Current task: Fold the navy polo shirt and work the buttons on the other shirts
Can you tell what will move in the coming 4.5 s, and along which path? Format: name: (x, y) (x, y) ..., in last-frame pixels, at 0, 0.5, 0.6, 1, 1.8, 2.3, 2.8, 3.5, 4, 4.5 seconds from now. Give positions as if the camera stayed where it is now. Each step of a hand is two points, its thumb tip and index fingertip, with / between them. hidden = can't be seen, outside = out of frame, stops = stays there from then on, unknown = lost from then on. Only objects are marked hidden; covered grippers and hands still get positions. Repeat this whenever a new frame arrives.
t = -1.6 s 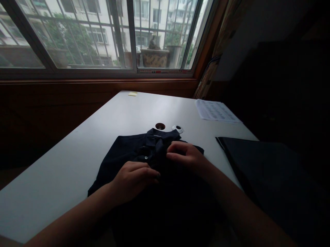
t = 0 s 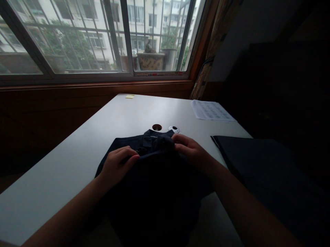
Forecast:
navy polo shirt: (154, 181) (154, 189) (154, 190) (152, 185) (152, 186) (152, 186) (152, 186) (153, 183) stops
left hand: (138, 156)/(137, 159) (155, 178)/(151, 166) (158, 180)/(151, 168) (147, 168)/(148, 164) (147, 170)/(152, 165) (144, 171)/(151, 171) (144, 171)/(152, 173) (143, 173)/(149, 173) (139, 169)/(143, 169) (130, 159)/(129, 157)
right hand: (172, 147)/(173, 149) (159, 154)/(161, 157) (157, 155)/(159, 158) (159, 156)/(160, 153) (158, 165)/(160, 168) (157, 168)/(160, 170) (157, 168)/(160, 169) (170, 148)/(173, 152) (175, 141)/(177, 145) (190, 129)/(190, 134)

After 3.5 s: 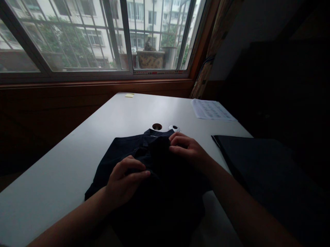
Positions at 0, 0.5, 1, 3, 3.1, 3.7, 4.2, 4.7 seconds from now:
navy polo shirt: hidden hidden hidden hidden hidden hidden outside (65, 158)
left hand: (143, 175)/(150, 175) (139, 170)/(143, 171) (130, 160)/(128, 158) (169, 176)/(189, 151) (173, 168)/(189, 160) unknown
right hand: (170, 148)/(174, 152) (176, 141)/(178, 145) (191, 129)/(191, 134) unknown

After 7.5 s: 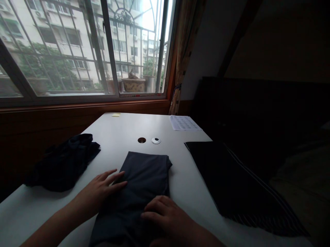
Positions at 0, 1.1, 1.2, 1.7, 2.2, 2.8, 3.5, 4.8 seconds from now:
gray shirt with white trim: (138, 192) (135, 184) (135, 189) (142, 183) (138, 177) (139, 178) hidden (146, 179)
left hand: (107, 190)/(127, 183) (92, 123)/(97, 120) (92, 126)/(96, 121) (141, 180)/(142, 180) (163, 225)/(160, 201) (151, 232)/(151, 222) (124, 164)/(127, 167) (141, 172)/(140, 167)
right hand: outside/(140, 216) (171, 234)/(162, 216) (169, 223)/(165, 215) (181, 191)/(179, 191) (161, 191)/(157, 188) (158, 182)/(153, 181) (160, 180)/(157, 182) (145, 172)/(142, 168)

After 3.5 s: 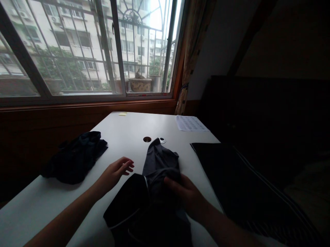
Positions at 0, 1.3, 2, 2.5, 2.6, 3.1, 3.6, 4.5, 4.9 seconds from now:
gray shirt with white trim: (155, 196) (151, 186) (153, 179) stops
left hand: (130, 161)/(133, 165) (146, 171)/(145, 165) (144, 170)/(146, 171) (144, 170)/(146, 171) (144, 170)/(146, 171) (142, 162)/(142, 162) (143, 165)/(145, 158) (144, 173)/(150, 164) (144, 171)/(147, 170)
right hand: (166, 179)/(162, 181) (151, 170)/(148, 166) (153, 163)/(152, 166) (150, 168)/(147, 167) (151, 168)/(148, 168) (157, 160)/(156, 158) (153, 165)/(149, 163) (155, 164)/(151, 163) (153, 167)/(149, 165)

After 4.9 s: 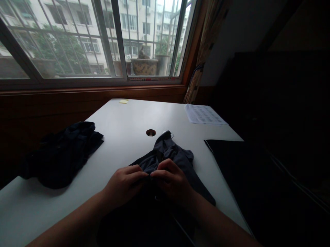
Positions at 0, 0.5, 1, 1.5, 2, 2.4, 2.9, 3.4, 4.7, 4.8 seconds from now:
left hand: (145, 181)/(149, 179) (142, 181)/(146, 182) (140, 180)/(143, 181) (132, 169)/(134, 172) (135, 172)/(148, 159) (143, 178)/(152, 169) (141, 176)/(149, 172) (141, 178)/(149, 174) (142, 182)/(146, 182) (142, 182)/(145, 183)
right hand: (156, 177)/(151, 175) (161, 178)/(154, 181) (160, 182)/(152, 186) (168, 167)/(164, 166) (167, 167)/(165, 165) (167, 168)/(164, 165) (164, 177)/(161, 173) (157, 176)/(152, 175) (153, 186)/(150, 188) (154, 186)/(149, 190)

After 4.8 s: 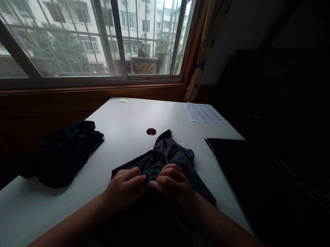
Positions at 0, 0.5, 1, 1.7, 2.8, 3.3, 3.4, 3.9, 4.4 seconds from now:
gray shirt with white trim: (155, 195) (154, 195) (154, 192) (156, 190) (152, 192) (123, 168) (115, 164) (114, 153) (121, 180)
left hand: (143, 181)/(146, 182) (142, 179)/(144, 183) (134, 171)/(137, 173) (132, 171)/(135, 168) (133, 168)/(138, 166) (85, 141)/(67, 144) (71, 124)/(46, 127) unknown
right hand: (155, 185)/(150, 189) (154, 185)/(150, 189) (159, 178)/(154, 178) (172, 158)/(171, 156) (160, 180)/(158, 165) (152, 180)/(153, 158) (153, 181)/(152, 161) (170, 165)/(170, 169) (166, 168)/(163, 171)

